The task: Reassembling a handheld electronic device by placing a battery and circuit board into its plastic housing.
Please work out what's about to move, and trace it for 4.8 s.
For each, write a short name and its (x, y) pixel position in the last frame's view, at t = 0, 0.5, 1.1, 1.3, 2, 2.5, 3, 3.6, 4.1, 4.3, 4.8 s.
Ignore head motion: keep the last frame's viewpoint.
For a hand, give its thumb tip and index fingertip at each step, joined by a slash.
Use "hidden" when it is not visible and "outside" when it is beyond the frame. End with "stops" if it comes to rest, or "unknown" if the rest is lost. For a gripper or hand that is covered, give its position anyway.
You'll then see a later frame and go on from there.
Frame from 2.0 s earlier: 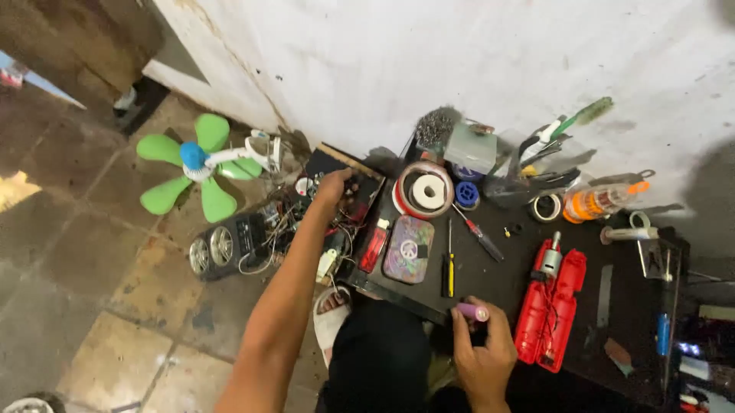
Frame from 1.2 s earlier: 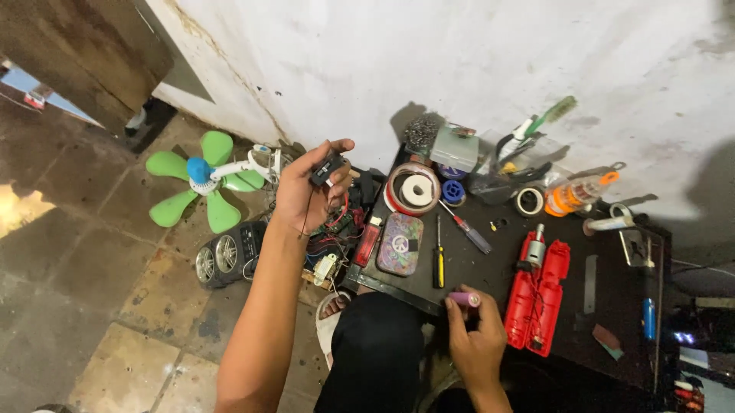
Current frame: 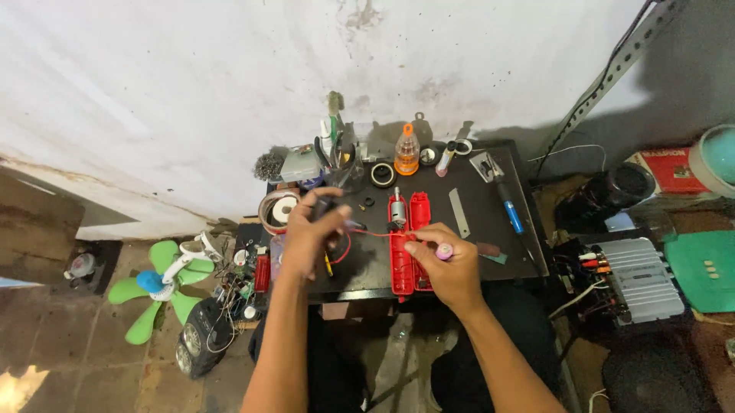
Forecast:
pink cylindrical battery: (444, 251) (432, 254) (410, 240) (409, 242) (412, 246) (399, 248) (393, 257) (395, 249) (380, 255) stops
black digital voltmeter with wires: (325, 208) (380, 232) (359, 221) (362, 224) (365, 224) (358, 223) (353, 225) (331, 211) stops
left hand: (347, 212)/(339, 194) (407, 238)/(400, 212) (386, 226)/(379, 201) (389, 230)/(384, 204) (389, 226)/(384, 203) (383, 227)/(378, 206) (381, 231)/(374, 208) (327, 192)/(347, 191) (321, 194)/(341, 189) stops
right hand: (404, 246)/(409, 238) (405, 239)/(405, 229) (403, 249)/(404, 215) (401, 253)/(401, 219) (403, 249)/(407, 221) (387, 277)/(395, 217) (387, 291)/(390, 227) (380, 279)/(399, 222) (360, 288)/(392, 230) (358, 284)/(392, 229) (361, 289)/(387, 234)

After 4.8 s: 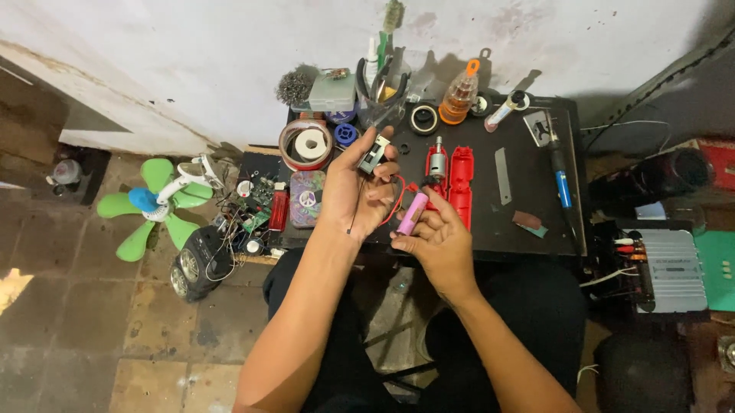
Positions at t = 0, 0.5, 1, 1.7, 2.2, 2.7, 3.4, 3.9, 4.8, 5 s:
black digital voltmeter with wires: (373, 155) (375, 158) (373, 156) (380, 159) (378, 170) (388, 181) (392, 183) stops
left hand: (370, 132)/(390, 131) (372, 132)/(394, 130) (369, 133)/(388, 131) (368, 131)/(399, 127) (337, 147)/(409, 150) (356, 158)/(416, 161) (356, 155)/(420, 162) (361, 161)/(422, 172) stops
right hand: (392, 245)/(427, 190) (392, 245)/(426, 186) (385, 246)/(427, 189) (392, 249)/(432, 190) (388, 254)/(423, 196) (390, 253)/(429, 195) (397, 249)/(441, 195) stops

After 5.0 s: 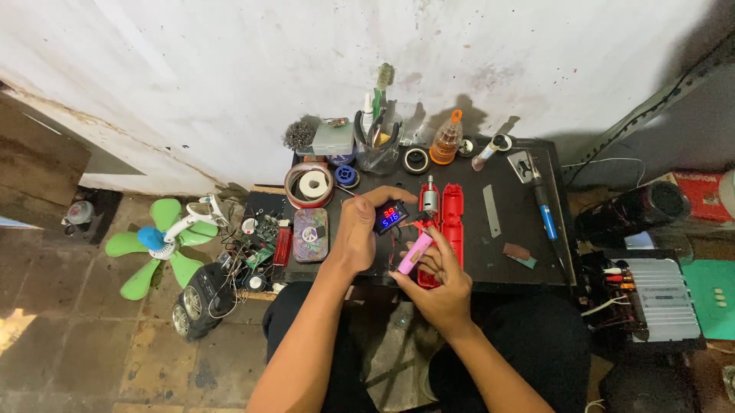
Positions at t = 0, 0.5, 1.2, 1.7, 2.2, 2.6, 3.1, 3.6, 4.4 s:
pink cylindrical battery: (415, 252) (413, 253) (414, 252) (415, 252) (415, 252) (415, 252) (414, 252) (423, 245) (512, 254)
left hand: (361, 196)/(414, 203) (362, 194)/(414, 200) (361, 197)/(414, 204) (361, 198)/(414, 205) (364, 195)/(414, 206) (362, 194)/(413, 206) (361, 193)/(416, 203) (356, 189)/(413, 198) (406, 204)/(403, 199)
right hand: (393, 276)/(433, 226) (393, 277)/(431, 227) (393, 276)/(432, 226) (393, 276)/(432, 226) (393, 275)/(432, 227) (394, 276)/(434, 227) (392, 276)/(431, 227) (399, 272)/(436, 221) (515, 225)/(504, 221)

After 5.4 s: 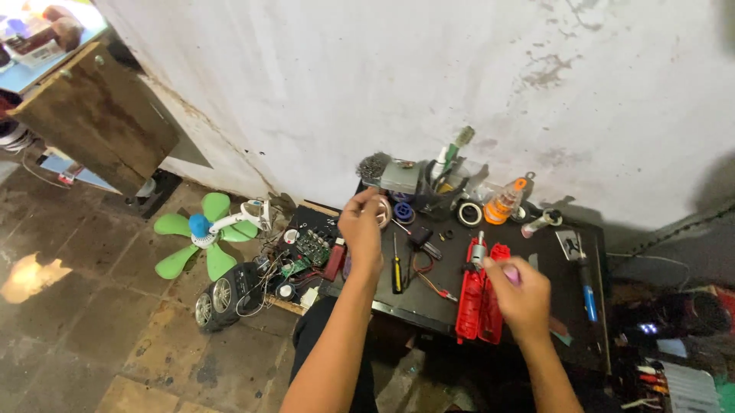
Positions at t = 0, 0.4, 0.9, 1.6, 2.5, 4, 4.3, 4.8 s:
pink cylindrical battery: (511, 273) hidden hidden (372, 188) hidden (355, 188) (355, 195) hidden
small circuit board: (405, 164) hidden hidden (343, 191) hidden hidden hidden hidden
left hand: (378, 202)/(378, 195) (308, 198)/(305, 194) (255, 207)/(251, 202) (329, 195)/(332, 184) (304, 226)/(300, 226) (338, 209)/(342, 204) (341, 209)/(343, 203) (333, 210)/(341, 199)
right hand: (486, 261)/(492, 271) (406, 168)/(408, 171) (399, 159)/(401, 162) (347, 193)/(345, 183) unknown

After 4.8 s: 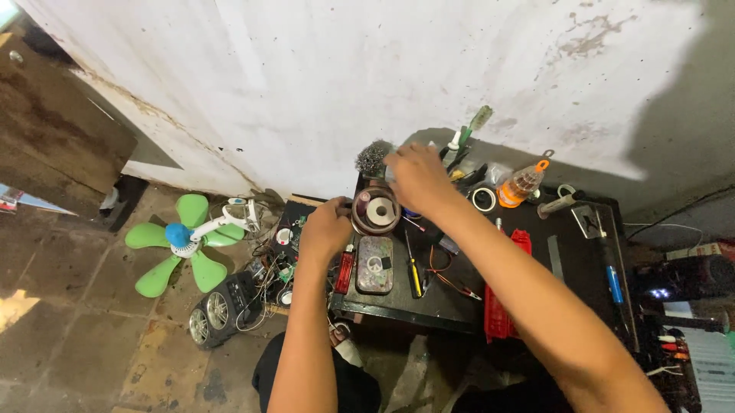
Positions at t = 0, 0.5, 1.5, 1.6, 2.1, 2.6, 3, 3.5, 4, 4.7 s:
translucent plastic hinged box: (396, 168) (399, 160) (501, 229) (493, 238) (498, 239) (501, 242) (500, 249) (524, 257) (558, 282) (541, 260)
teal cylindrical battery: hidden hidden hidden hidden hidden hidden hidden hidden (555, 267) (533, 256)
left hand: (344, 220)/(347, 203) (333, 218)/(339, 199) (454, 209)/(474, 199) (456, 213)/(497, 206) (458, 215)/(490, 199) (457, 225)/(481, 205) (462, 229)/(487, 211) (479, 222)/(511, 219) (529, 245)/(580, 258) (510, 248)/(526, 251)
right hand: (395, 181)/(388, 167) (416, 161)/(418, 168) (529, 253)/(533, 239) (522, 265)/(529, 249) (516, 270)/(528, 258) (526, 269)/(531, 256) (541, 272)/(527, 260) (569, 265)/(560, 255) (605, 221)/(623, 221) (529, 259)/(539, 252)

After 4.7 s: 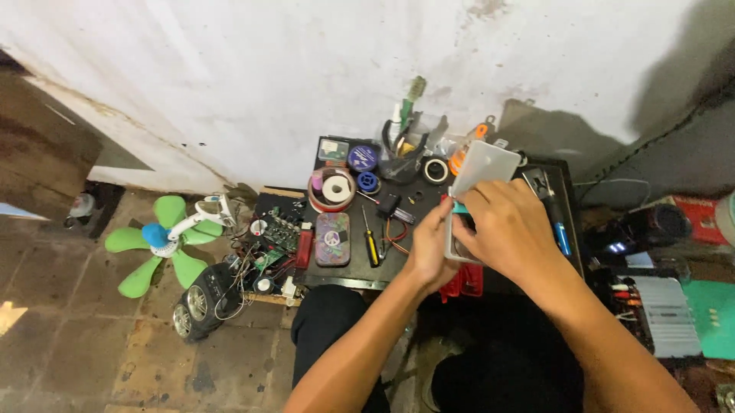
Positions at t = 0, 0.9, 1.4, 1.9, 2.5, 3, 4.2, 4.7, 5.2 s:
translucent plastic hinged box: (469, 212) (481, 236) (596, 245) (678, 324) stops
teal cylindrical battery: (459, 208) (501, 232) (599, 253) (621, 271) (645, 292) (532, 249) (455, 217) (456, 217) (470, 223)
left hand: (451, 208)/(467, 210) (453, 198)/(487, 199) (476, 206)/(498, 207) (439, 194)/(441, 188) (437, 240)/(427, 250) (450, 275)/(439, 262) (435, 234)/(436, 227) (430, 237)/(439, 229) (420, 231)/(424, 226)
right hand: (456, 211)/(464, 203) (466, 274)/(474, 205) (561, 284)/(596, 246) (650, 331)/(703, 351) (643, 289)/(637, 266) (516, 272)/(535, 223) (439, 221)/(447, 228) (442, 222)/(447, 227) (451, 221)/(458, 220)

